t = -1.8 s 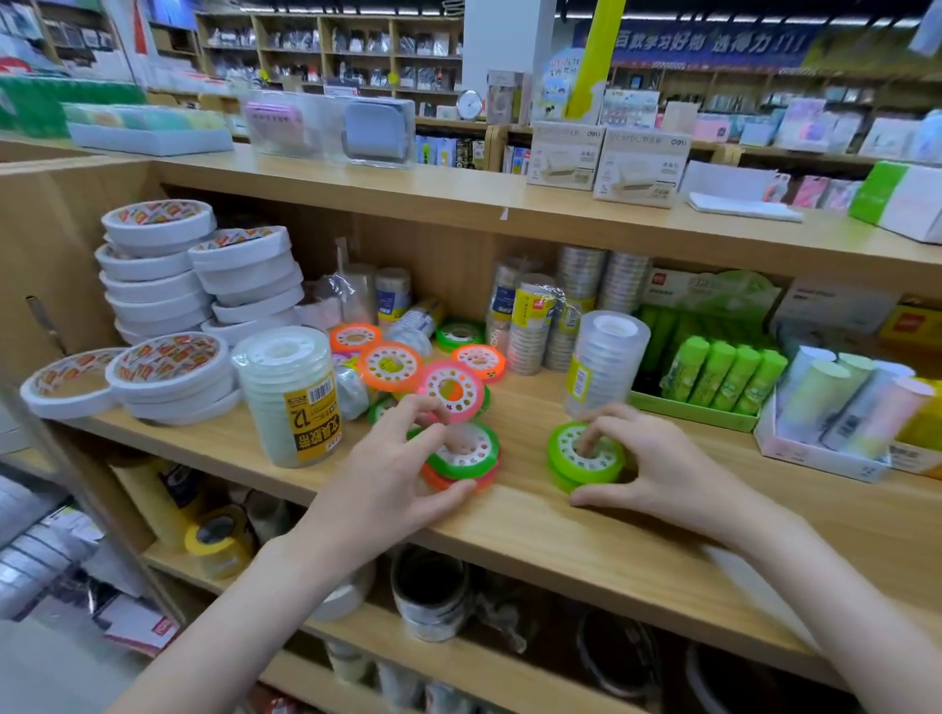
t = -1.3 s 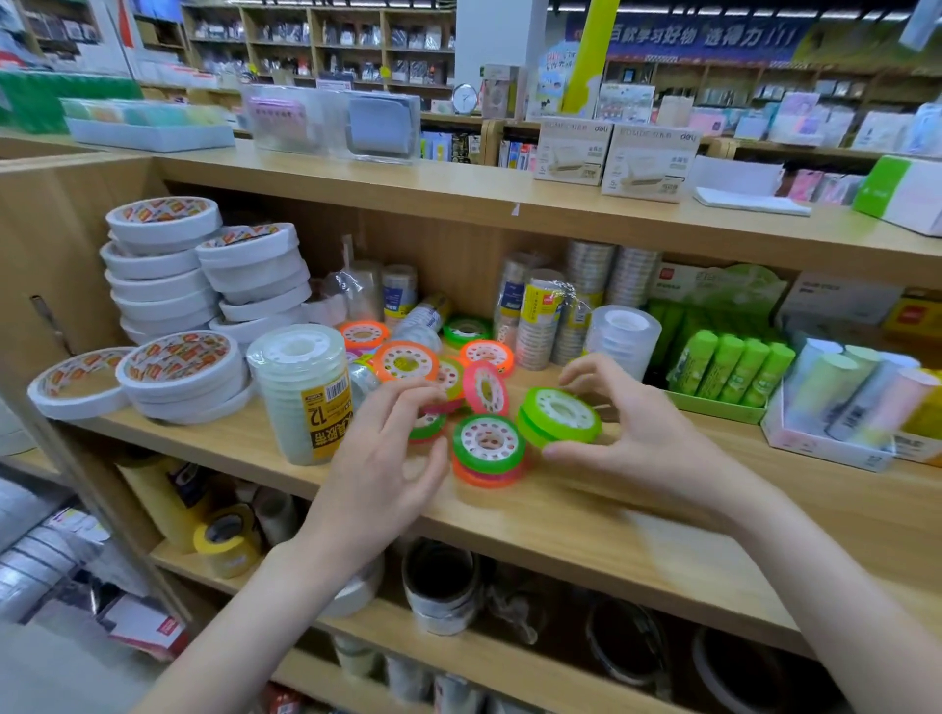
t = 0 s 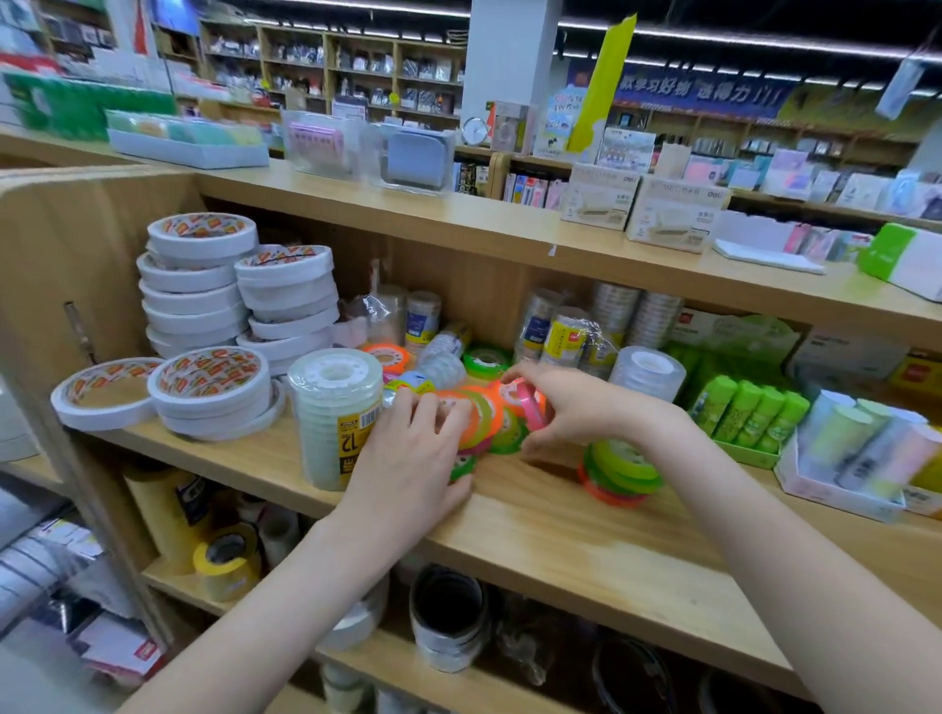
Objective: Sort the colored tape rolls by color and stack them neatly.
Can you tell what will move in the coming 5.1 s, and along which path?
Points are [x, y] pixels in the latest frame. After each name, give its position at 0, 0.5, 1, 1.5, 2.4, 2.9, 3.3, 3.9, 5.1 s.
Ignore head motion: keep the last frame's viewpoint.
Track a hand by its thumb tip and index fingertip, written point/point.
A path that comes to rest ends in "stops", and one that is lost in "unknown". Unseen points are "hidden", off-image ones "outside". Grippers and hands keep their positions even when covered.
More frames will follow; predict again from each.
pink tape roll: [527, 403] [544, 413] [550, 405] [550, 417] [638, 434] [662, 432] [662, 432] [662, 432] [644, 424]
orange tape roll: [471, 414] [478, 418] [476, 427] [476, 439] [523, 441] [528, 445] [528, 445] [528, 445] [560, 439]
coral orange tape roll: hidden hidden hidden hidden hidden [488, 435] [471, 437] [509, 420] [556, 426]
green tape roll: [461, 465] [453, 475] [453, 473] hidden hidden [462, 473] [449, 466] [456, 444] [548, 407]
left hand: [458, 489]/[448, 418] [459, 496]/[451, 437] [456, 508]/[448, 446] [490, 469]/[461, 431] [528, 480]/[546, 407] [498, 493]/[506, 398] [466, 484]/[452, 400] [473, 472]/[450, 383] [574, 451]/[565, 376]
right hand: [517, 448]/[498, 377] [537, 451]/[520, 386] [526, 440]/[533, 389] [542, 456]/[533, 402] [599, 475]/[606, 396] [554, 449]/[555, 391] [476, 467]/[487, 423] [528, 440]/[517, 401] [637, 428]/[639, 401]

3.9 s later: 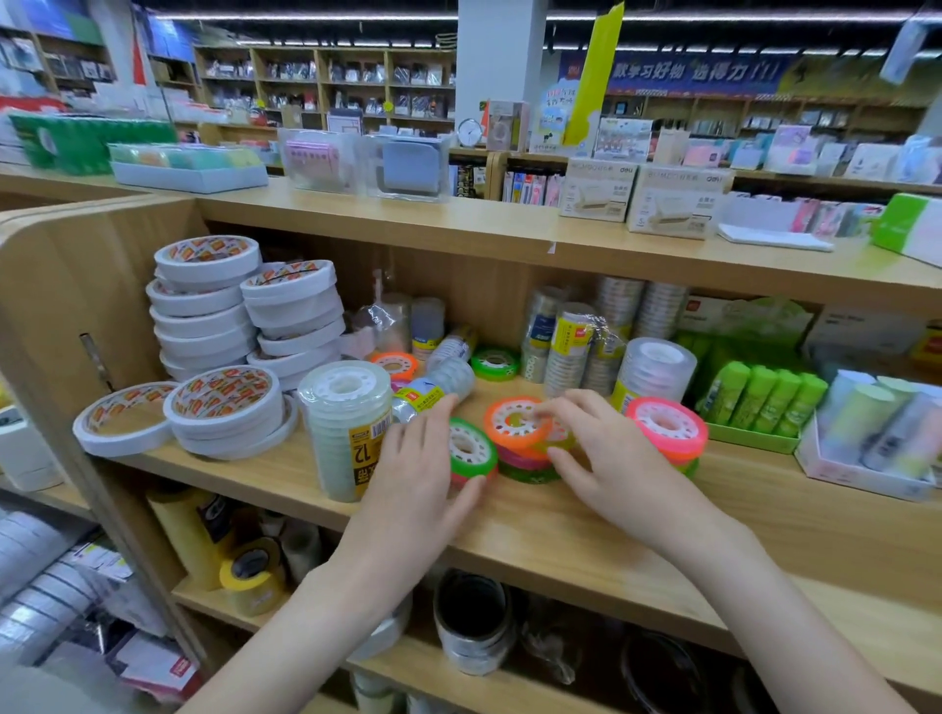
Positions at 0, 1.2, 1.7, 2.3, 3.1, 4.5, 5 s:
wide clear tape pack with yellow 12 label: [347, 428] [347, 428] [347, 428] [346, 418] [331, 383] [332, 383] [326, 386]
orange tape roll: [523, 453] [571, 438] [590, 449] stops
coral orange tape roll: [520, 421] [568, 424] [584, 431] stops
green tape roll: [495, 364] [495, 364] [495, 364] [495, 364] [471, 364] hidden [571, 387]
green tape roll: [468, 449] [559, 405] [578, 411] stops
magenta tape roll: hidden hidden hidden hidden [383, 393] [383, 393] [412, 412]
long wrapped pack of clear tape: [431, 390] [431, 390] [431, 390] [411, 409] [480, 428] stops
left hand: [487, 476]/[458, 388] [588, 448]/[573, 373] [553, 427]/[548, 372] [383, 457]/[352, 380] [344, 428]/[320, 358] [348, 429]/[320, 357] [340, 433]/[315, 360]
right hand: [540, 440]/[526, 402] [649, 421]/[650, 394] [665, 398]/[673, 355] [439, 435]/[392, 376] [486, 364]/[485, 355] [462, 368]/[460, 347] [407, 397]/[386, 374]

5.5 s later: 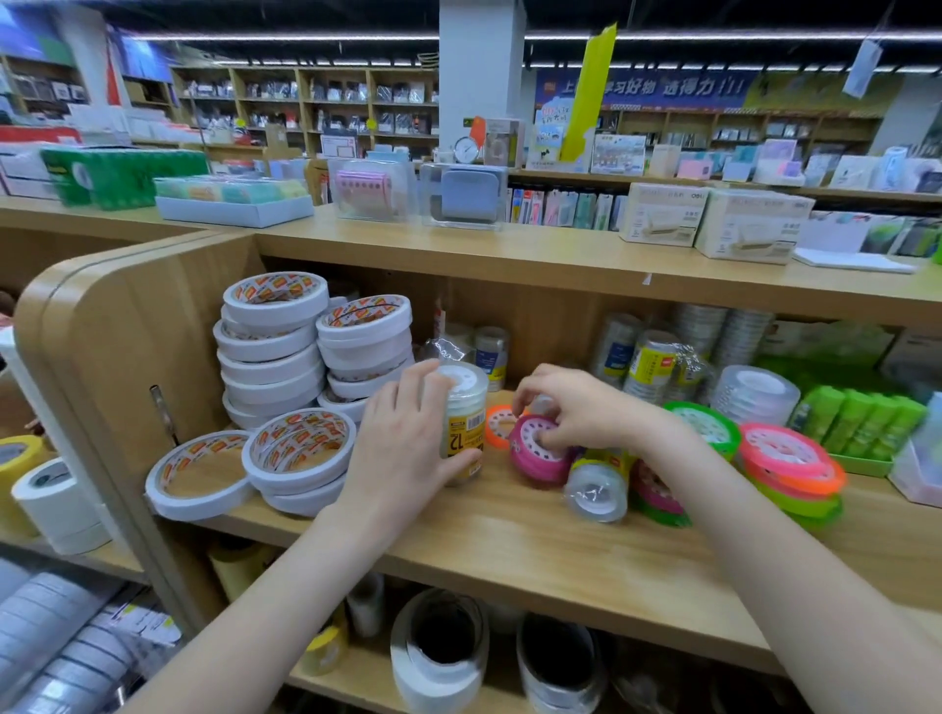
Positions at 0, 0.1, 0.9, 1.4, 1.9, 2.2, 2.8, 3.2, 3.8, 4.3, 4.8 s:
wide clear tape pack with yellow 12 label: [459, 418] [461, 419] [465, 415] [459, 418] [459, 418] [477, 396] [465, 407] [461, 408] [460, 407] [461, 405] [457, 416]
magenta tape roll: [540, 448] [543, 421] [578, 384] [803, 419] [805, 429] stops
long wrapped pack of clear tape: [599, 480] [599, 480] [599, 480] [599, 480] [599, 480] [599, 480] [599, 480] [599, 480] [599, 480] [579, 456] [568, 452]
small clear tape pack with blue and yellow label: [537, 388] [537, 388] [537, 388] [537, 388] [537, 388] [537, 388] [526, 401] [535, 357] [519, 361] stops
left hand: [471, 465]/[444, 397] [472, 464]/[446, 396] [468, 468]/[453, 387] [669, 457]/[662, 407] [632, 428]/[636, 391] [493, 413]/[498, 374] [476, 428]/[484, 381] [471, 429]/[477, 381] [470, 428]/[476, 381] [473, 429]/[478, 380] [468, 445]/[464, 375]
right hand: [539, 436]/[512, 417] [543, 414]/[518, 394] [570, 381]/[560, 358] [793, 404]/[782, 386] [788, 369]/[774, 358] [606, 402]/[567, 394] [529, 423]/[516, 370] [535, 376]/[561, 324] [525, 381]/[545, 364] [589, 414]/[562, 406] [583, 483]/[536, 434]

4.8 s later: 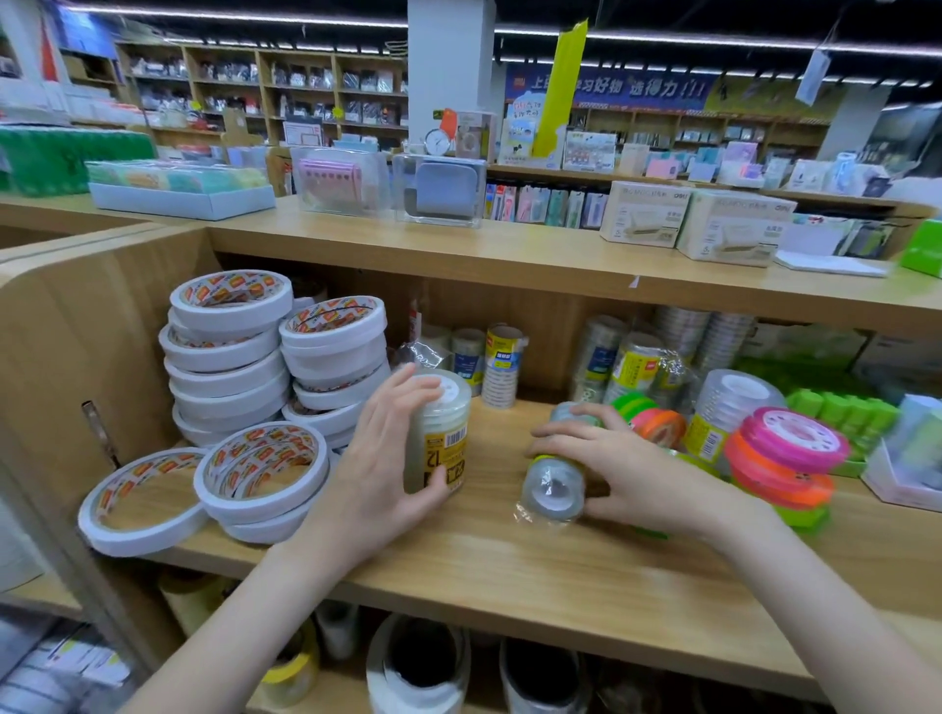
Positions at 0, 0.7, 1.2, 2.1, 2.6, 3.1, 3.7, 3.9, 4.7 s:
wide clear tape pack with yellow 12 label: [439, 431] [437, 434] [440, 429] [442, 431] [454, 415] [448, 410] [457, 405] stops
long wrapped pack of clear tape: [558, 468] [568, 389] [551, 372] [549, 354] [561, 350] stops
slim clear tape pack with yellow label: [634, 368] [634, 368] [634, 368] [634, 368] [629, 370] [628, 370] [558, 396] [551, 386] [622, 382]
left hand: [450, 462]/[446, 386] [445, 487]/[443, 392] [446, 485]/[445, 387] [441, 495]/[444, 386] [456, 478]/[459, 377] [452, 476]/[461, 374] [502, 460]/[517, 396] [561, 461]/[569, 396] [573, 452]/[610, 400]
right hand: [570, 496]/[521, 446] [567, 411]/[592, 322] [542, 403]/[577, 331] [517, 395]/[530, 364] [641, 378]/[651, 328] [638, 370]/[639, 338] [595, 376]/[599, 336] [594, 401]/[590, 372] [629, 413]/[621, 384]

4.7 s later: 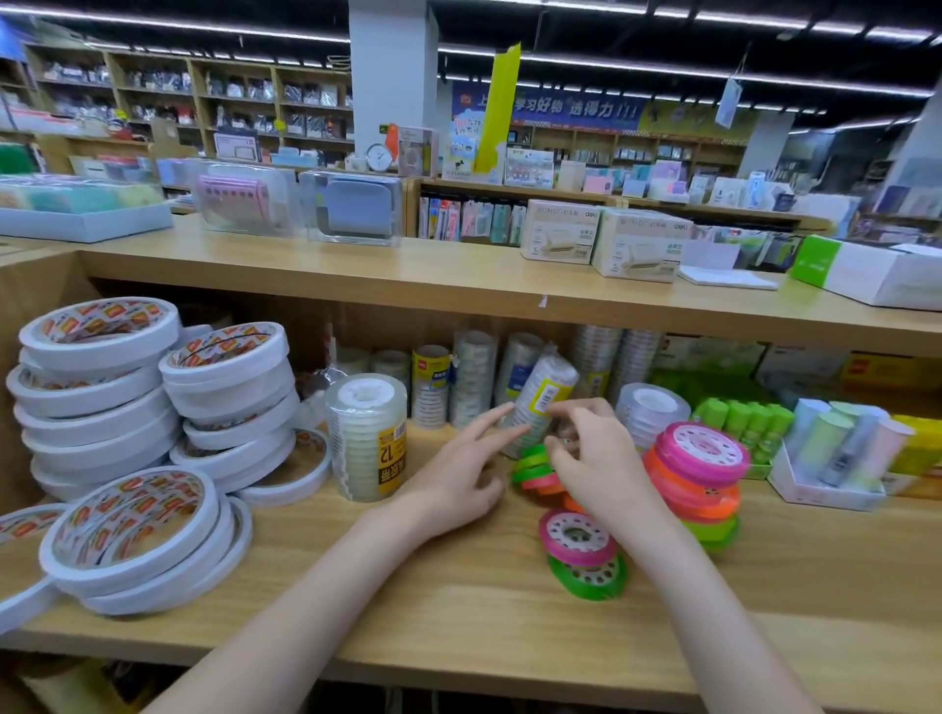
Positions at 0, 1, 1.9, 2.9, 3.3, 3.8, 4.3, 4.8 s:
yellow-green tape roll: hidden [542, 432] [526, 429] [528, 454] [523, 452] [525, 450] [519, 454] [463, 497]
slim clear tape pack with yellow label: [537, 402] [549, 381] stops
left hand: [495, 476]/[531, 419] [497, 453]/[519, 401] [470, 440]/[466, 412] [478, 462]/[444, 411] [479, 459]/[429, 403] [484, 449]/[431, 401] [482, 453]/[439, 399] [452, 518]/[456, 463]
right hand: [547, 433]/[540, 404] [525, 412]/[535, 378] [513, 416]/[528, 391] [540, 452]/[522, 423] [535, 450]/[521, 423] [534, 449]/[524, 422] [534, 449]/[525, 421] [527, 464]/[518, 427]

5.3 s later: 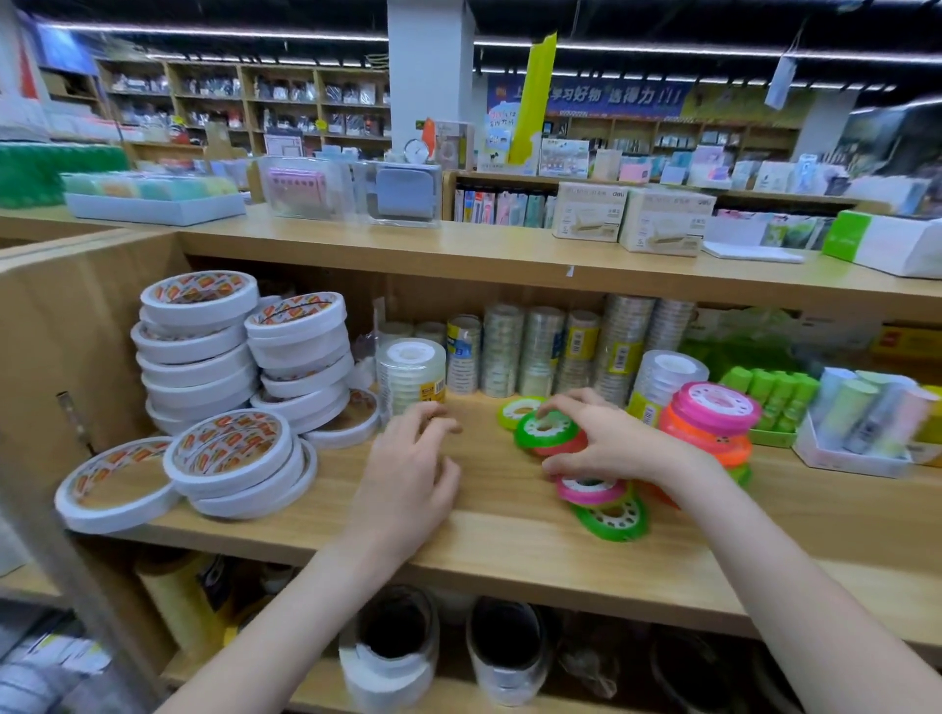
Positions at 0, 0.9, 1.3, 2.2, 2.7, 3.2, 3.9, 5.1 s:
coral orange tape roll: [559, 445] [573, 442] [578, 430] [578, 430] [517, 423] [473, 445] [511, 433] [520, 441]
green tape roll: [546, 428] [533, 432] [543, 431] [476, 510] [406, 433] [395, 470] [465, 467] hidden
green tape roll: hidden hidden hidden [444, 497] [401, 468] hidden hidden hidden
magenta tape roll: [590, 487] [590, 487] [585, 494] [559, 460] [559, 460] [559, 460] [559, 460] [576, 455]
green tape roll: [612, 515] [612, 515] [615, 532] [584, 491] [584, 491] [584, 491] [584, 491] [593, 495]
yellow-green tape roll: hidden hidden hidden [565, 413] [566, 416] [568, 420] [563, 421] [520, 415]
left hand: [449, 457]/[457, 433] [498, 428]/[493, 400] [577, 450]/[560, 408] [486, 529]/[496, 482] [400, 444]/[431, 403] [423, 484]/[424, 448] [487, 478]/[485, 425] [539, 466]/[542, 388]
right hand: [542, 464]/[532, 414] [567, 417]/[567, 381] [573, 491]/[577, 451] [548, 422]/[550, 397] [497, 445]/[507, 413] [456, 477]/[454, 432] [542, 433]/[564, 422] [556, 469]/[559, 433]

